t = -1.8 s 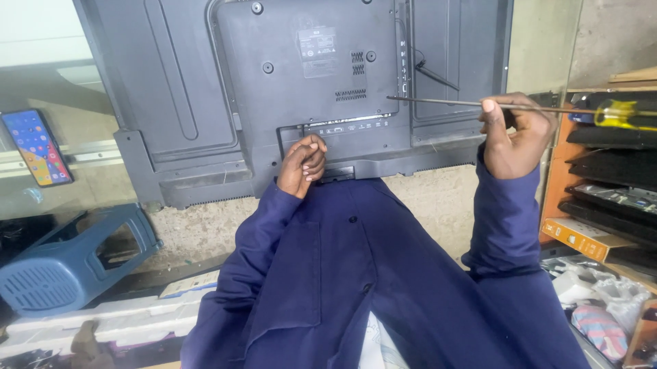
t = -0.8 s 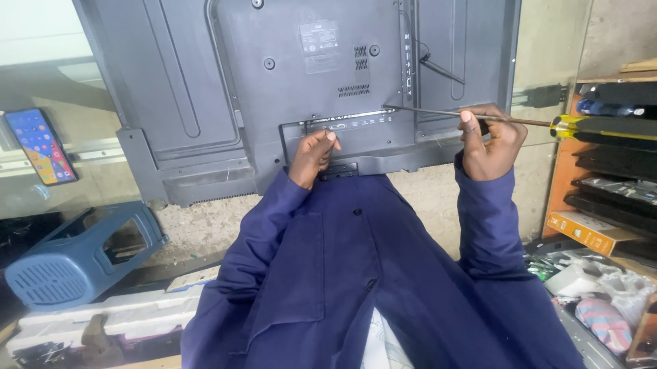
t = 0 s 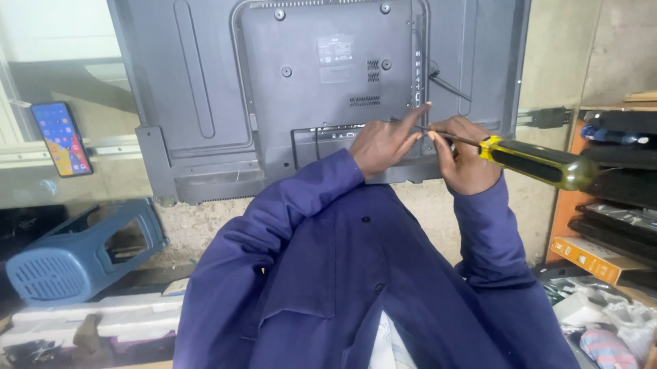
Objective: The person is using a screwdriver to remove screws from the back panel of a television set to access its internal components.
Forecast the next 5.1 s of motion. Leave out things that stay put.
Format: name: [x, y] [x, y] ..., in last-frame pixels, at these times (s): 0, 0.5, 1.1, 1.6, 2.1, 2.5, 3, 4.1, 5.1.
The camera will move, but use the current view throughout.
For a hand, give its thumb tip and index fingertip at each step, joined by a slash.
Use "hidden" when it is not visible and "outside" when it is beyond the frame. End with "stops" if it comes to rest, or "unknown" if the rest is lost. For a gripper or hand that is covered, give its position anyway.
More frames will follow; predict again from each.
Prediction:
long screwdriver with yellow and black handle: [489, 148] [485, 156] [486, 141] [472, 141] [468, 142] [474, 153] [499, 105] [457, 122] [463, 148]
handful of small black screws: hidden hidden hidden hidden hidden [315, 167] [298, 169] hidden hidden
left hand: [416, 136]/[424, 113] [428, 133]/[418, 134] [357, 138]/[366, 140] [330, 153]/[339, 159] [330, 156]/[338, 161] [310, 141]/[326, 140] [294, 147]/[309, 137] [416, 124]/[401, 122] [416, 132]/[399, 126]
right hand: [429, 129]/[428, 129] [537, 220]/[568, 179] [566, 175]/[529, 175] [565, 151]/[509, 175] [584, 184]/[518, 158] [613, 184]/[529, 171] [439, 91]/[456, 126] [477, 201]/[550, 86] [501, 205]/[537, 155]

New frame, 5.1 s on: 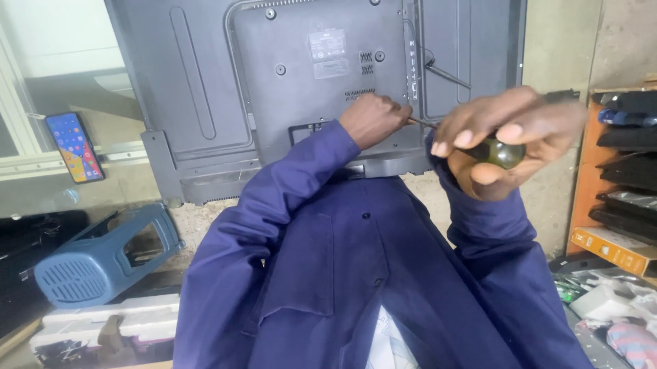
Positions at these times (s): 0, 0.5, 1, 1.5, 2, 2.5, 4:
long screwdriver with yellow and black handle: [452, 134] [455, 128] [459, 115] [506, 97] [518, 125] [565, 154] [534, 0]
left hand: [411, 122]/[393, 118] [401, 121]/[379, 120] [381, 142]/[357, 146] [383, 142]/[359, 148] [359, 140]/[357, 156] [359, 118]/[372, 130] [314, 140]/[318, 155]
right hand: [478, 186]/[508, 132] [549, 193]/[537, 130] [570, 150]/[549, 115] [447, 79]/[456, 108] [434, 110]/[445, 119] [470, 128]/[464, 138] [643, 52]/[577, 2]

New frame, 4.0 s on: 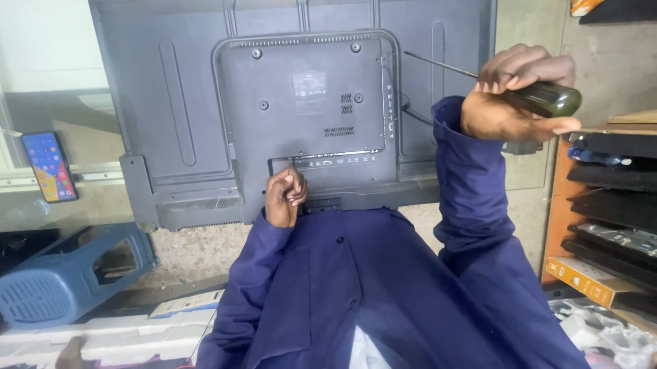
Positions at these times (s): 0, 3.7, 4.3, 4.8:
long screwdriver with yellow and black handle: [485, 79] hidden [481, 21] outside

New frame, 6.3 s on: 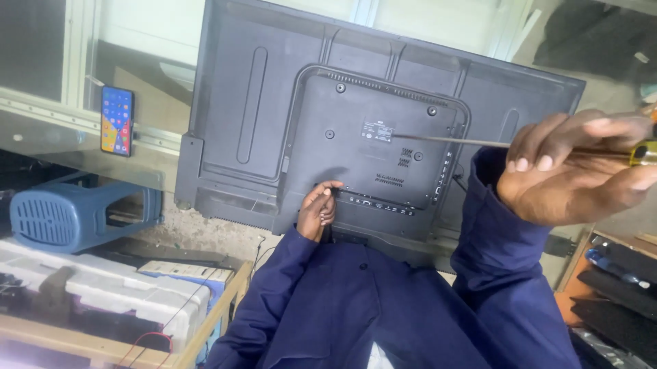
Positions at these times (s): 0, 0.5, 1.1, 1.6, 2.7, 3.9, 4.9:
long screwdriver with yellow and black handle: [570, 151] [454, 112] [426, 120] [422, 103] [443, 47] [471, 34] [558, 116]
handful of small black screws: hidden [305, 217] [300, 218] [296, 222] [285, 237] [292, 243] [303, 238]
left hand: [328, 190]/[341, 190] [312, 211]/[318, 191] [307, 212]/[313, 203] [304, 215]/[306, 209] [292, 231]/[293, 226] [299, 236]/[301, 231] [308, 219]/[317, 223]
right hand: [640, 173]/[587, 129] [530, 179]/[479, 129] [490, 169]/[440, 133] [476, 107]/[442, 112] [413, 70]/[412, 76] [421, 47]/[448, 83] [467, 112]/[460, 115]

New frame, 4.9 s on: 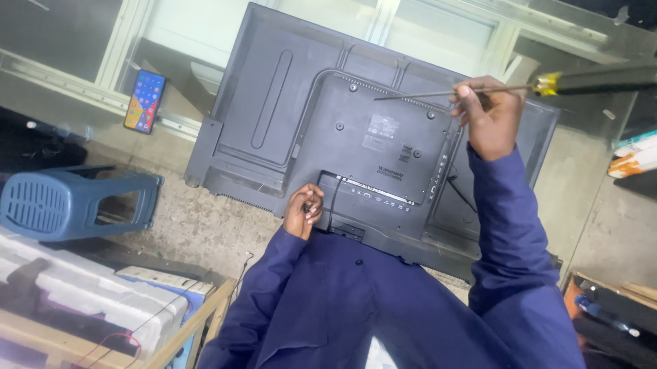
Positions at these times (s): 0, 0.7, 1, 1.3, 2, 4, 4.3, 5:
long screwdriver with yellow and black handle: [534, 86] [529, 154] [424, 110] [333, 75] [284, 39] hidden hidden [346, 26]
left hand: [313, 191]/[320, 196] [328, 153]/[334, 169] [281, 181]/[286, 188] [245, 179]/[249, 182] [226, 168]/[230, 174] [232, 160]/[233, 167] [228, 161]/[229, 167] [231, 165]/[235, 171]
right hand: [462, 84]/[456, 89] [458, 151]/[451, 152] [410, 113]/[429, 94] [369, 82]/[358, 48] [321, 38]/[308, 34] unknown

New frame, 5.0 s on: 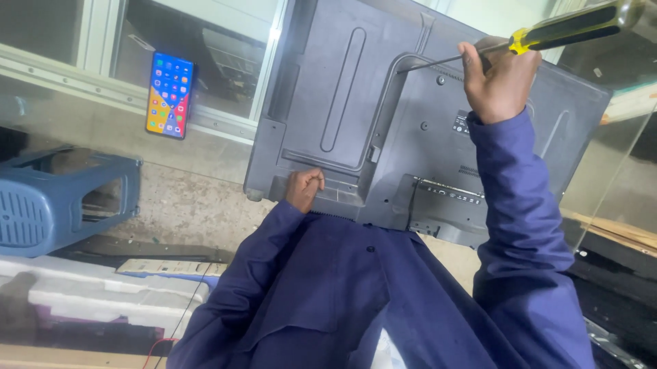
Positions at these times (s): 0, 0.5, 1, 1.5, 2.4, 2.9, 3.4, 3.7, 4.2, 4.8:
long screwdriver with yellow and black handle: [515, 43] [537, 29] [523, 52] [510, 58] [521, 48] [513, 28] [505, 43] [515, 44] [519, 49] [510, 48]
right hand: [463, 38]/[487, 72] [508, 16]/outside [637, 21]/[580, 16] [648, 30]/[570, 27] [600, 48]/[578, 32] [468, 26]/[494, 69] [458, 42]/[480, 77] [476, 31]/[502, 2] [591, 56]/[594, 10] [626, 44]/[568, 14]

